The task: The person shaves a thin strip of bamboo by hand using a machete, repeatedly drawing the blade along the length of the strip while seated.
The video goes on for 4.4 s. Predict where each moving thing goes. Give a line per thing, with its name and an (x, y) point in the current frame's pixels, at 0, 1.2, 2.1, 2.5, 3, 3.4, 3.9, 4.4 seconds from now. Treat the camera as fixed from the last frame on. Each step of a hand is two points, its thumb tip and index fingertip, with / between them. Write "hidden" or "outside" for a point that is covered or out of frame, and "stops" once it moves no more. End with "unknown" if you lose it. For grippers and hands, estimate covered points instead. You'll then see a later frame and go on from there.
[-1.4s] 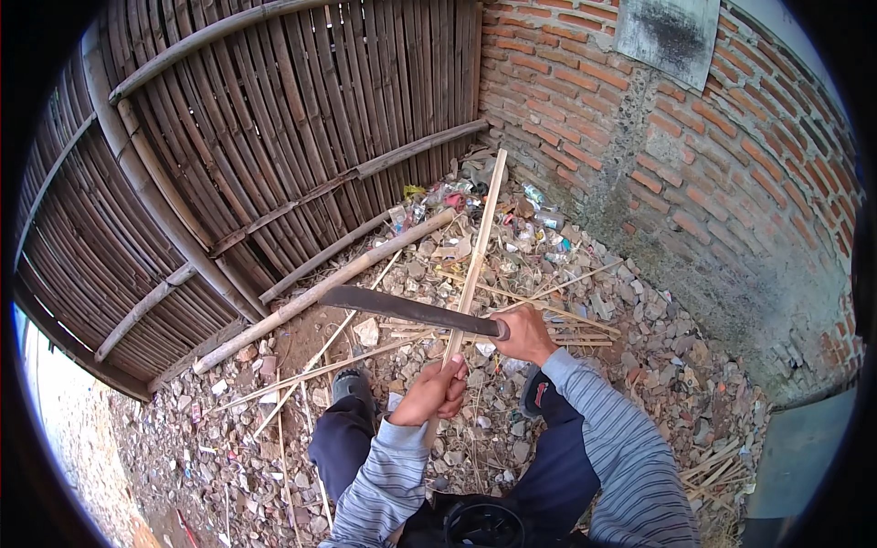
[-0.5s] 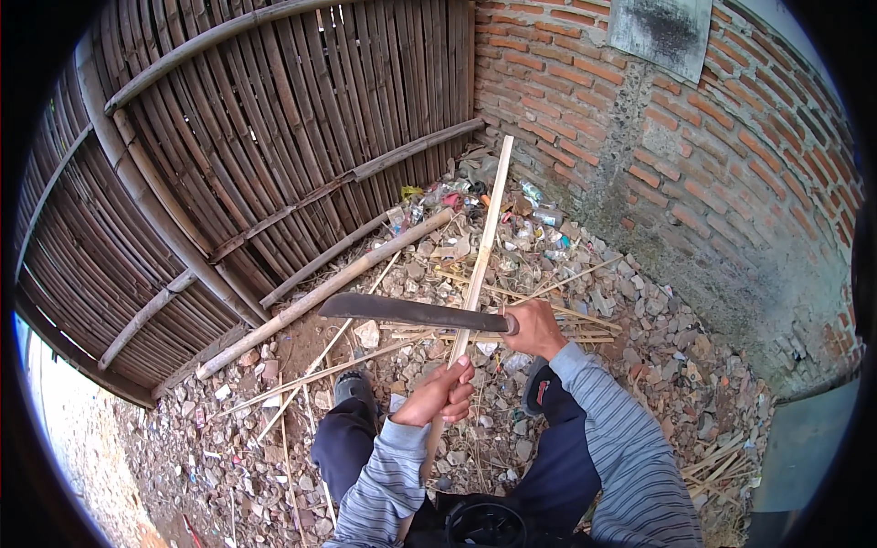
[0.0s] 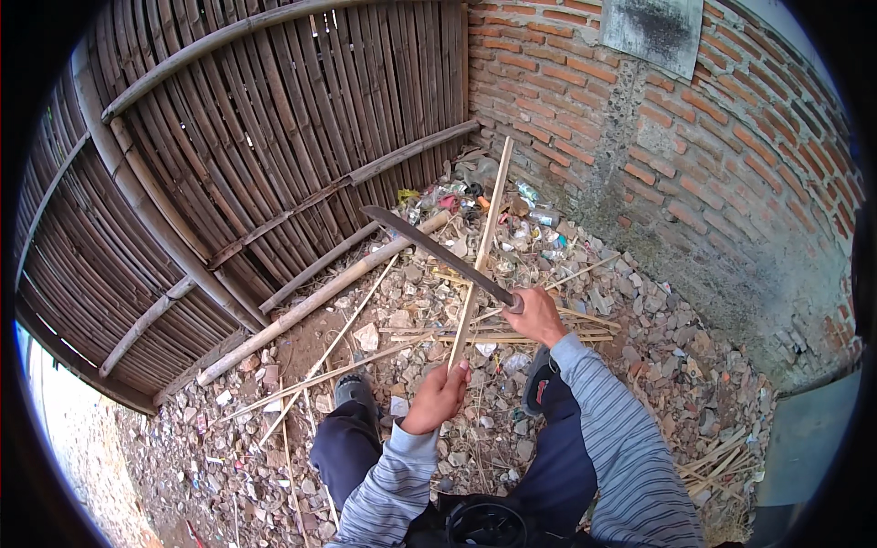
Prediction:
machete: (449, 259) (467, 223) (462, 223) (461, 223) (458, 224) (486, 212) (577, 221) (556, 194)
long flat bamboo strip: (470, 299) (475, 314) (473, 315) (470, 317) (471, 320) (481, 319) (513, 327) (490, 316)
left hand: (463, 363)/(468, 381) (455, 356)/(457, 356) (453, 357)/(446, 360) (447, 356)/(441, 356) (427, 341)/(407, 330) (430, 387)/(427, 390) (458, 478)/(449, 473) (446, 413)/(449, 433)
right hand: (506, 309)/(510, 306) (475, 319)/(485, 317) (474, 322)/(484, 320) (472, 322)/(484, 319) (474, 321)/(487, 319) (487, 305)/(495, 307) (534, 263)/(538, 266) (570, 262)/(558, 287)

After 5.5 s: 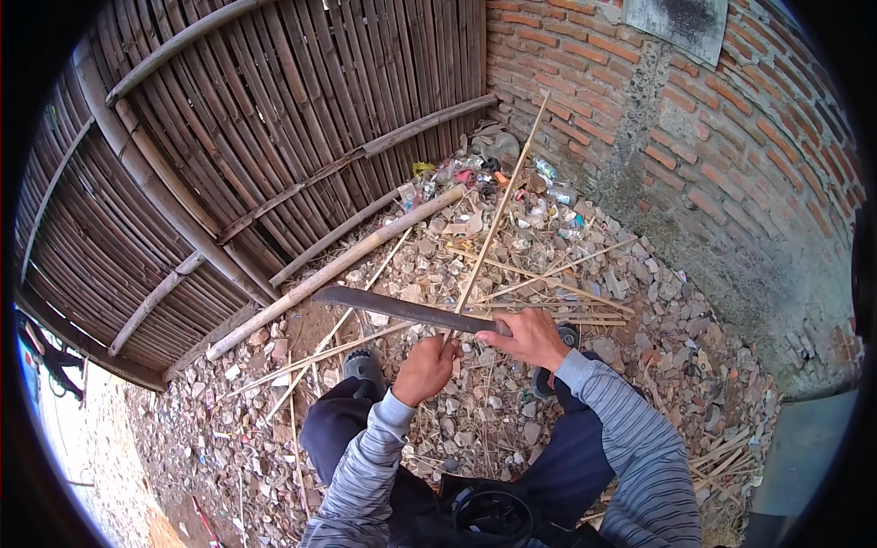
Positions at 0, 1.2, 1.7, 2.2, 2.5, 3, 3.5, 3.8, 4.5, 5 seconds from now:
machete: (421, 314) (423, 293) (456, 276) (533, 201) (506, 226) (526, 204) (449, 296) (422, 336) (615, 275) (599, 195)
long flat bamboo strip: (465, 295) (464, 298) (479, 310) (487, 321) (469, 327) (468, 344) (470, 335) (468, 337) (431, 299) (444, 256)
left hand: (452, 343)/(455, 354) (453, 352)/(447, 362) (463, 372)/(450, 374) (445, 402)/(432, 407) (424, 416)/(411, 421) (398, 456)/(382, 460) (407, 442)/(392, 446) (409, 438)/(395, 438) (361, 450)/(365, 471) (410, 324)/(423, 350)
right hand: (480, 338)/(510, 339) (483, 323)/(505, 318) (508, 309)/(528, 306) (559, 255)/(566, 271) (547, 268)/(561, 272) (558, 264)/(571, 256) (515, 312)/(534, 294) (493, 338)/(510, 309) (614, 271)/(620, 300) (597, 236)/(589, 262)

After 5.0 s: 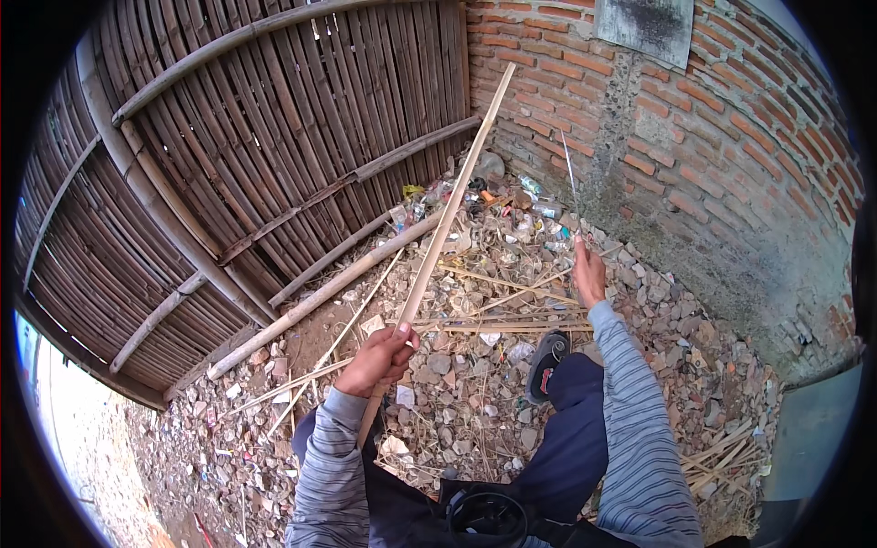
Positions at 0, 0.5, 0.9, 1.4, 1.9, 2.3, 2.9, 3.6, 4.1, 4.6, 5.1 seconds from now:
machete: (574, 203) (399, 282) (382, 304) (383, 304) (379, 312) (384, 299) (395, 278) (427, 248) (379, 315) (383, 300) (450, 233)
long flat bamboo strip: (429, 263) (446, 273) (437, 280) (440, 281) (438, 280) (439, 279) (437, 278) (441, 284) (444, 285) (440, 284) (438, 290)
left hand: (401, 326)/(414, 349) (442, 333)/(436, 345) (446, 348)/(430, 348) (447, 347)/(431, 348) (446, 344)/(434, 341) (431, 334)/(427, 344) (427, 336)/(426, 345) (427, 341)/(424, 350) (431, 341)/(429, 348) (428, 337)/(423, 344) (423, 346)/(421, 355)
right hand: (574, 241)/(570, 266) (462, 316)/(483, 308) (441, 332)/(465, 323) (442, 331)/(463, 321) (440, 335)/(460, 322) (443, 323)/(467, 315) (450, 309)/(471, 300) (473, 281)/(487, 281) (439, 335)/(466, 327) (442, 324)/(463, 311) (489, 270)/(503, 275)

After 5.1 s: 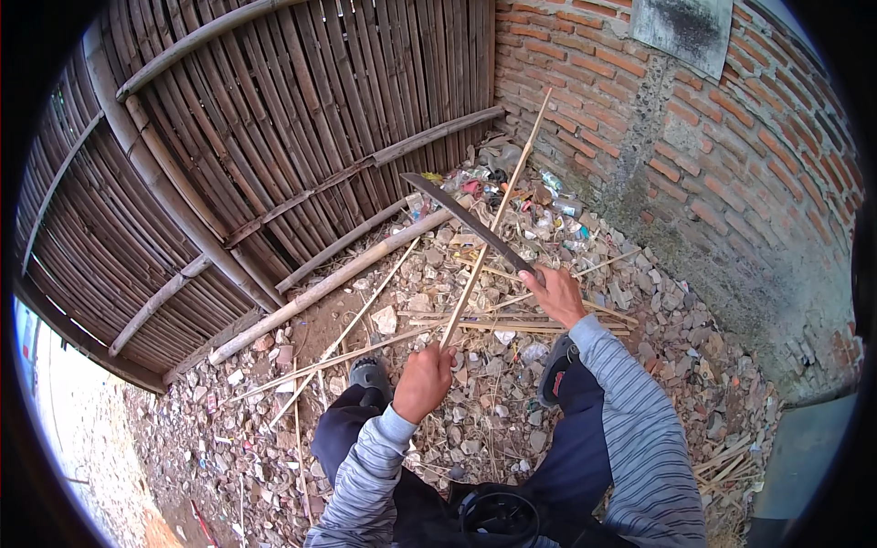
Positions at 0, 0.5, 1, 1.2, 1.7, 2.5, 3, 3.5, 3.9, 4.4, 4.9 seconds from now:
machete: (481, 230) (445, 258) (437, 289) (435, 284) (569, 213) (602, 206) (576, 214) (460, 267) (420, 300) (518, 214) (432, 292)
long flat bamboo strip: (467, 292) (471, 294) (487, 289) (489, 285) (494, 305) (512, 295) (515, 282) (484, 298) (470, 309) (471, 313) (460, 325)
left hand: (448, 351)/(445, 360) (456, 352)/(450, 363) (463, 354)/(457, 367) (460, 357)/(453, 368) (459, 376)/(452, 387) (440, 416)/(412, 382) (496, 330)/(481, 353) (472, 318)/(470, 338) (461, 333)/(458, 347) (457, 344)/(451, 357) (453, 343)/(440, 348)
right hand: (520, 273)/(532, 279) (500, 294)/(520, 296) (499, 313)/(521, 310) (501, 311)/(522, 307) (587, 253)/(592, 276) (560, 235)/(557, 245) (531, 253)/(534, 270) (512, 302)/(533, 316) (478, 326)/(504, 327) (542, 260)/(554, 279) (483, 321)/(510, 325)

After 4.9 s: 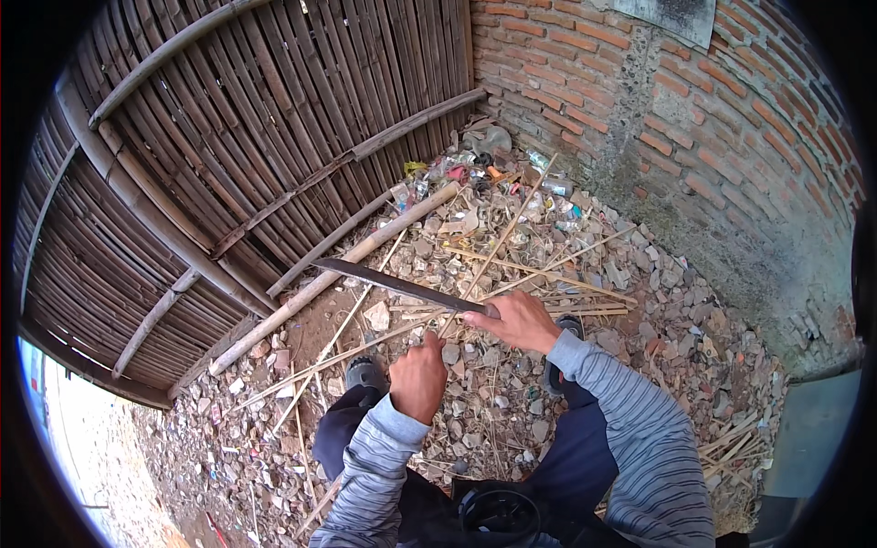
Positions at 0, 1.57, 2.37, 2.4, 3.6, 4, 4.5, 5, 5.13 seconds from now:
machete: (415, 290) (475, 321) (476, 361) (476, 361) (542, 296) (553, 327) (512, 375) (448, 321) (466, 313)
long flat bamboo strip: (447, 323) (317, 396) (329, 408) (329, 408) (387, 425) (335, 420) (325, 379) (319, 387) (316, 386)
left hand: (441, 344)/(428, 349) (415, 360)/(413, 368) (429, 361)/(429, 368) (429, 361)/(429, 368) (315, 487)/(319, 468) (316, 476)/(307, 475) (383, 362)/(380, 364) stops
right hand: (470, 318)/(500, 320) (489, 362)/(481, 390) (470, 391)/(481, 402) (469, 393)/(481, 402) (545, 346)/(550, 347) (537, 334)/(539, 352) (512, 374)/(500, 397) (470, 364)/(460, 390) (473, 364)/(456, 389)

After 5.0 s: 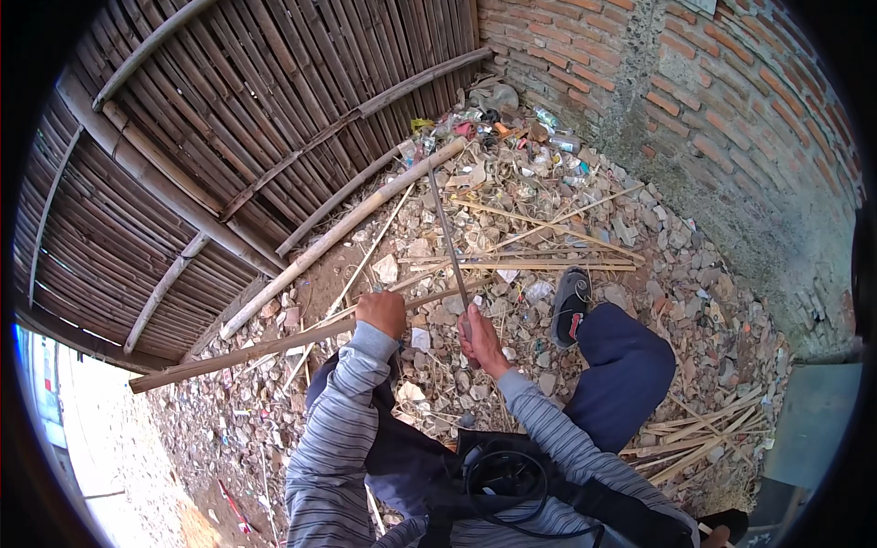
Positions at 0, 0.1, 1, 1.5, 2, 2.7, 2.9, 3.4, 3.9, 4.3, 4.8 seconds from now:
machete: (455, 263) (473, 254) (424, 303) (453, 303) (456, 300) (468, 314) (457, 306) (487, 309) (465, 324) (461, 322) (480, 315)
long flat bamboo strip: (326, 332) (324, 331) (326, 334) (334, 343) (334, 345) (334, 350) (336, 344) (335, 355) (333, 357) (329, 347) (339, 336)
left hand: (395, 308)/(393, 312) (391, 307)/(389, 313) (396, 316)/(392, 315) (398, 320)/(396, 319) stops
right hand: (476, 306)/(467, 334) (479, 305)/(463, 332) (451, 341)/(462, 361) (467, 334)/(476, 356) (472, 335)/(483, 352) (475, 323)/(475, 352) (468, 327)/(472, 355) (490, 329)/(494, 353) (464, 349)/(474, 358) (467, 352)/(473, 356) (477, 347)/(484, 351)

